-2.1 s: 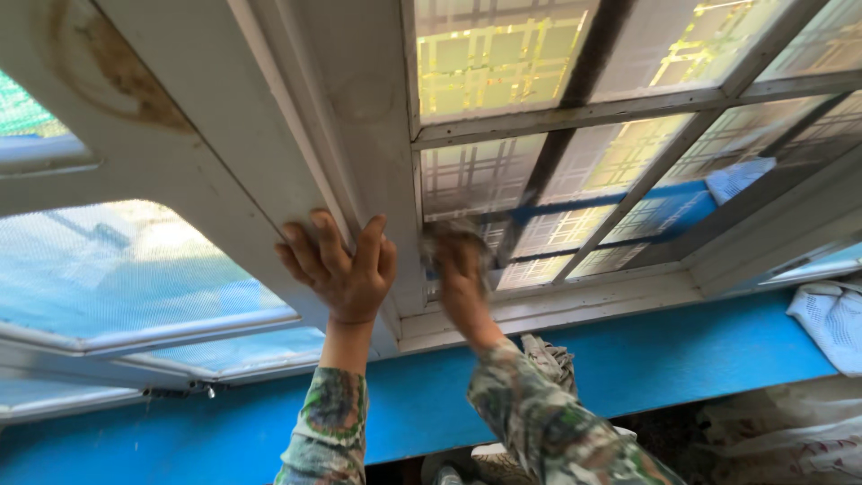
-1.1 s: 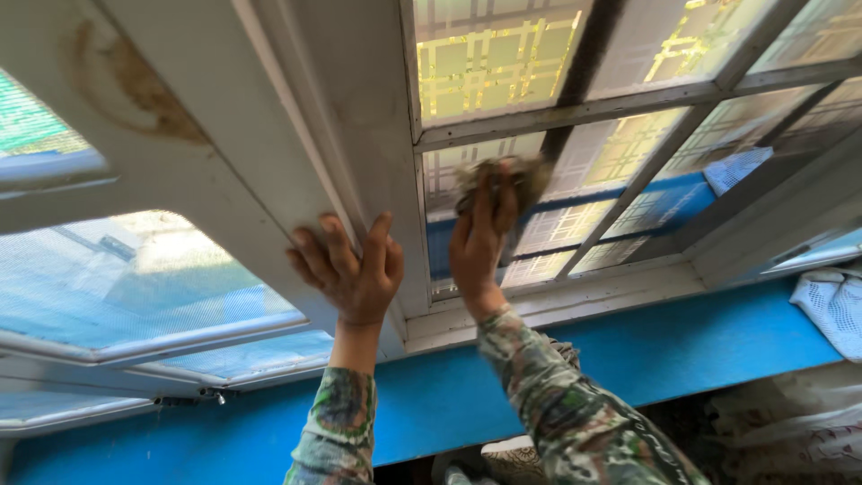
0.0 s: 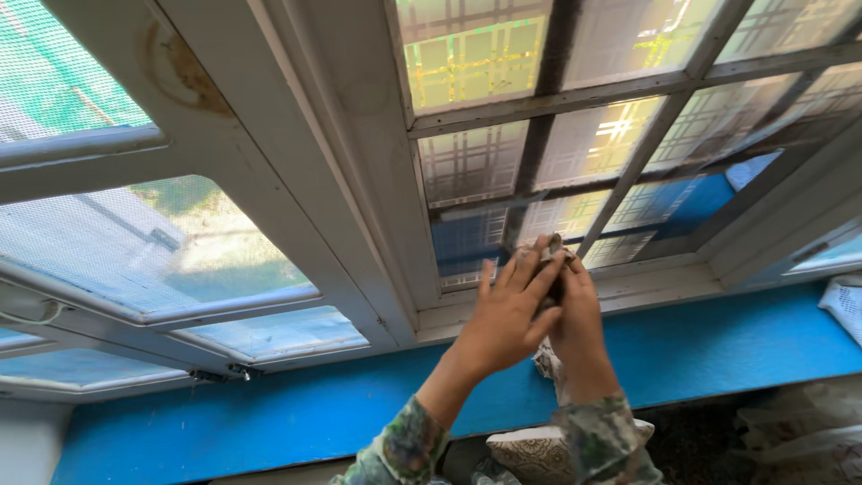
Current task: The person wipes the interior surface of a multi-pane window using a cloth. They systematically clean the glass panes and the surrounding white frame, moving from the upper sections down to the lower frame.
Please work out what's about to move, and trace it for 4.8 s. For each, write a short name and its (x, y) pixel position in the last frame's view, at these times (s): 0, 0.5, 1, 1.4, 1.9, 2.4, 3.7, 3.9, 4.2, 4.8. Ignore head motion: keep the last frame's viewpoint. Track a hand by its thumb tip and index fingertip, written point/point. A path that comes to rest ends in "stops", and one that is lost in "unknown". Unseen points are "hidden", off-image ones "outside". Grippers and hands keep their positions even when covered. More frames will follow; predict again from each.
dark gray crumpled cloth: (555, 256) (433, 160) (491, 154) (614, 147) hidden hidden (484, 220) (479, 215) (470, 208) (573, 239)
left hand: (547, 301)/(555, 251) (452, 169)/(434, 152) (486, 159)/(471, 152) (620, 154)/(617, 139) (558, 236)/(557, 237) (547, 254)/(547, 257) (422, 268)/(440, 266) (405, 279)/(422, 278) (405, 282)/(421, 281) (410, 289)/(428, 293)
right hand: (560, 261)/(549, 244) (600, 258)/(587, 239) (619, 259)/(603, 243) (711, 283)/(682, 261) (723, 285)/(695, 264) (690, 320)/(669, 303) (459, 240)/(466, 213) (528, 235)/(552, 228) (444, 226)/(459, 200) (560, 242)/(589, 238)

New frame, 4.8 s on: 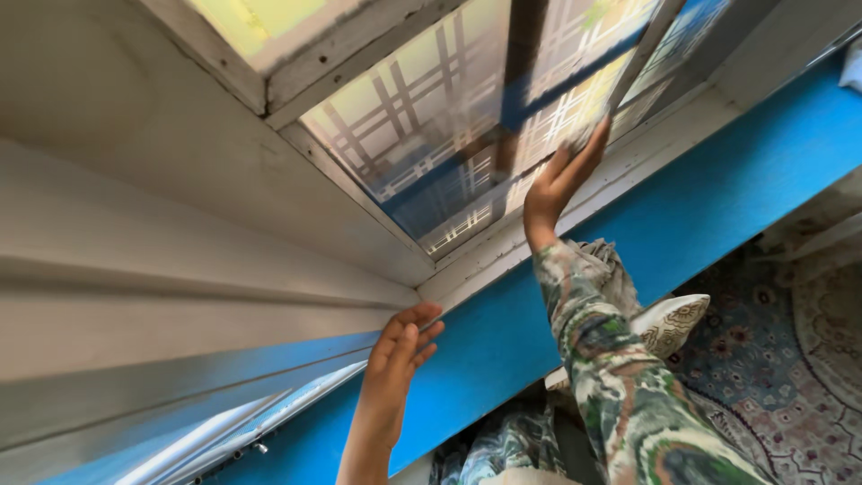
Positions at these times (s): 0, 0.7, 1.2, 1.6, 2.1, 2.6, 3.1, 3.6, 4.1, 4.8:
dark gray crumpled cloth: (579, 140) (521, 151) (373, 97) outside (537, 73) (574, 34) (522, 60) (554, 29) (398, 107) (627, 30)
left hand: (410, 324)/(433, 309) (384, 361)/(401, 326) (326, 367)/(304, 354) (317, 300)/(282, 270) (325, 305)/(307, 260) (323, 298)/(321, 258) (326, 295)/(320, 255) (318, 298)/(320, 257) stops
right hand: (562, 151)/(600, 130) (479, 184)/(523, 143) (359, 177)/(362, 130) outside (484, 113)/(508, 79) (542, 74)/(571, 23) (518, 49)/outside (537, 28)/outside (373, 152)/(352, 109) (624, 0)/outside

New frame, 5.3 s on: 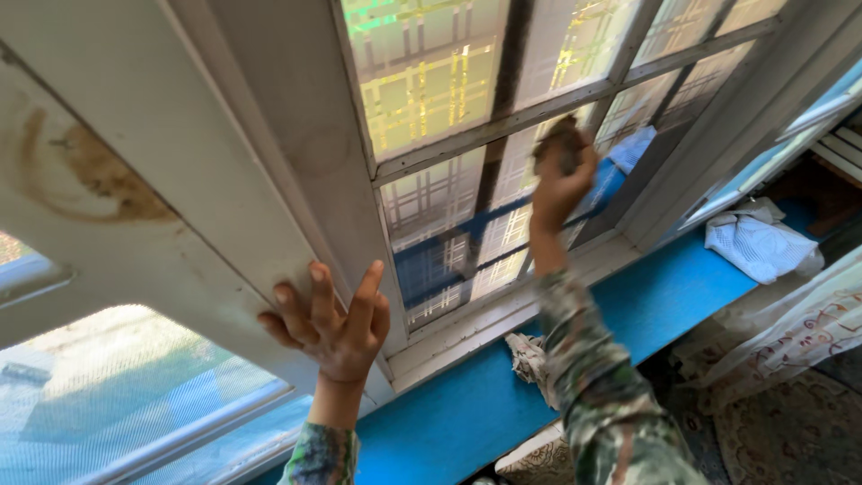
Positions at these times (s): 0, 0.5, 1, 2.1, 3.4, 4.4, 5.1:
dark gray crumpled cloth: (559, 143) (411, 265) (450, 229) (544, 192) (461, 320) (402, 289) (612, 129)
left hand: (370, 288)/(374, 267) (369, 287)/(373, 267) (365, 288)/(371, 269) (453, 338)/(451, 314) (403, 407)/(409, 392) (390, 413)/(399, 393) (413, 371)/(425, 350)
right hand: (549, 139)/(569, 129) (401, 268)/(401, 252) (440, 233)/(442, 224) (538, 196)/(546, 188) (463, 321)/(472, 313) (400, 294)/(401, 278) (592, 140)/(597, 135)

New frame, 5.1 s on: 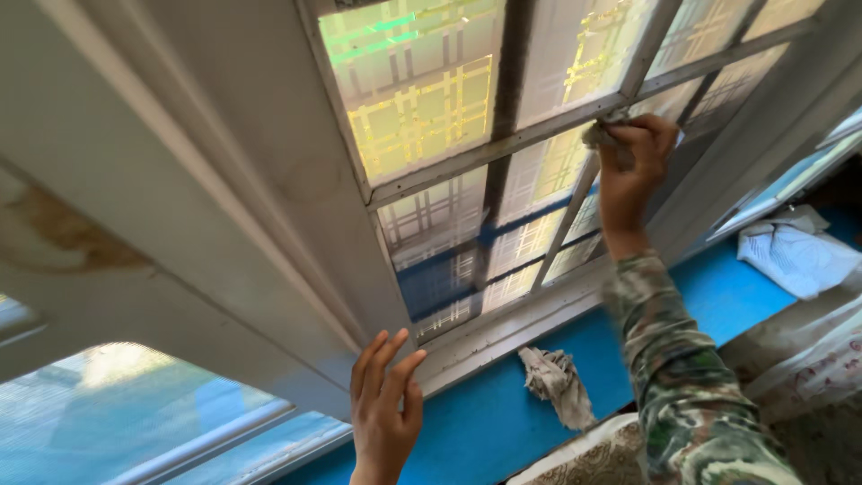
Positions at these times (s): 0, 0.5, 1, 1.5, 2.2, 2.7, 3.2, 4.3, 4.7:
dark gray crumpled cloth: (609, 135) (554, 251) (517, 314) (454, 354) (587, 333) stops
light beige rag: (556, 384) (556, 384) (556, 384) (556, 384) (533, 384) (488, 353) (524, 324) (409, 288) (486, 250)
left hand: (410, 375)/(421, 354) (433, 371)/(442, 356) (407, 401)/(415, 388) (394, 421)/(402, 402) (458, 412)/(465, 401) (478, 399)/(448, 383) (499, 333)/(511, 316) (348, 335)/(319, 309) (336, 331)/(283, 328)
right hand: (587, 145)/(591, 140) (541, 249)/(547, 245) (516, 308)/(518, 304) (450, 354)/(452, 343) (523, 373)/(549, 343) (509, 354)/(510, 348) (520, 354)/(515, 310) (393, 313)/(409, 277) (485, 262)/(501, 234)

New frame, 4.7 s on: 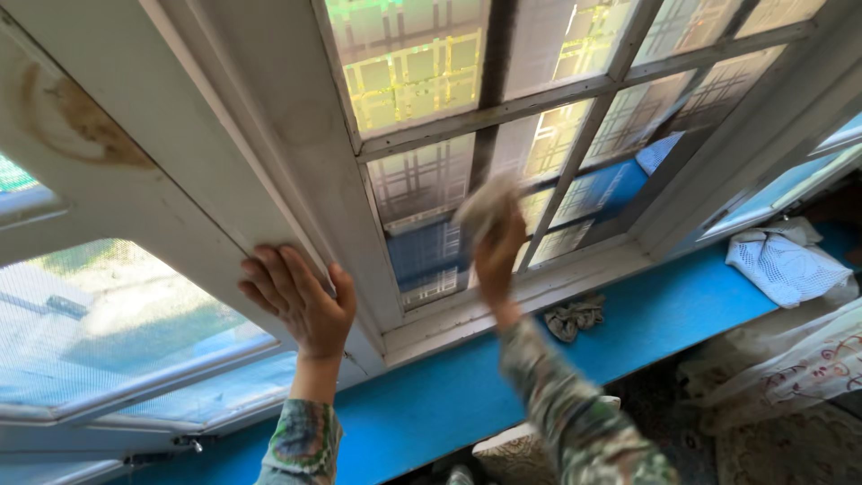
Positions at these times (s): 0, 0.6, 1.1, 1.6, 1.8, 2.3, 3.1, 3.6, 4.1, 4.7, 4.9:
light beige rag: (488, 206) (557, 211) (490, 168) (544, 181) (431, 208) (495, 180) (558, 189) (439, 290) (426, 220) (421, 233) (410, 142)
left hand: (332, 263)/(279, 249) (338, 269)/(288, 266) (333, 264)/(288, 263) (335, 266)/(292, 264) (336, 267)/(295, 265) (336, 267)/(294, 264) (345, 261)/(300, 260) (347, 263)/(307, 260) (340, 267)/(292, 252) (435, 230)/(410, 205) (415, 170)/(427, 134)
right hand: (486, 218)/(505, 192) (518, 217)/(561, 190) (441, 190)/(466, 160) (506, 193)/(543, 167) (394, 245)/(388, 214) (490, 183)/(510, 164) (527, 207)/(563, 181) (442, 281)/(433, 279) (435, 211)/(448, 190) (525, 205)/(554, 155) (595, 126)/(628, 65)

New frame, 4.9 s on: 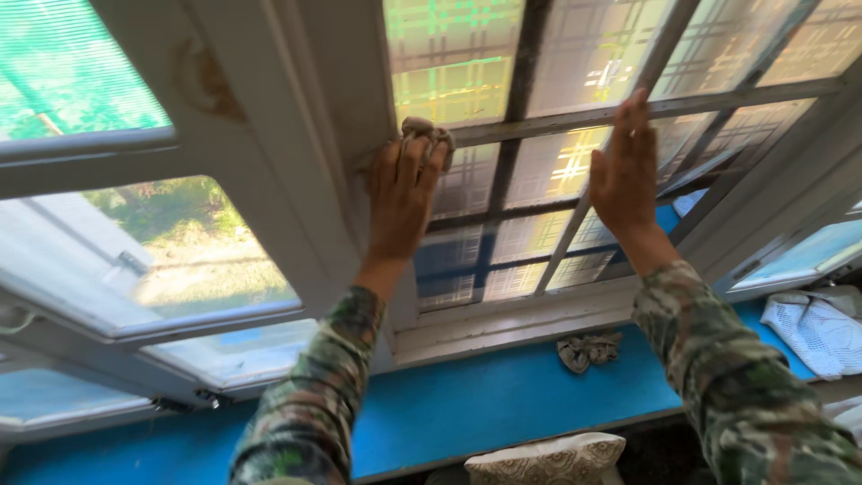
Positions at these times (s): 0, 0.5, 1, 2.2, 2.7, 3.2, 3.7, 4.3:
light beige rag: (423, 143) (454, 134) (555, 112) (406, 154) (445, 303) (379, 183) (407, 252) (607, 158)
left hand: (429, 172)/(442, 142) (492, 143)/(510, 127) (602, 125)/(605, 124) (431, 171)/(438, 167) (427, 322)/(427, 280) (344, 306)/(346, 282) (361, 313)/(368, 296) (400, 301)/(412, 285)
right hand: (598, 151)/(628, 99) (598, 155)/(622, 103) (654, 240)/(652, 219) (625, 328)/(626, 294) (459, 303)/(445, 281) (384, 201)/(405, 179) (403, 266)/(417, 248) (599, 163)/(637, 154)

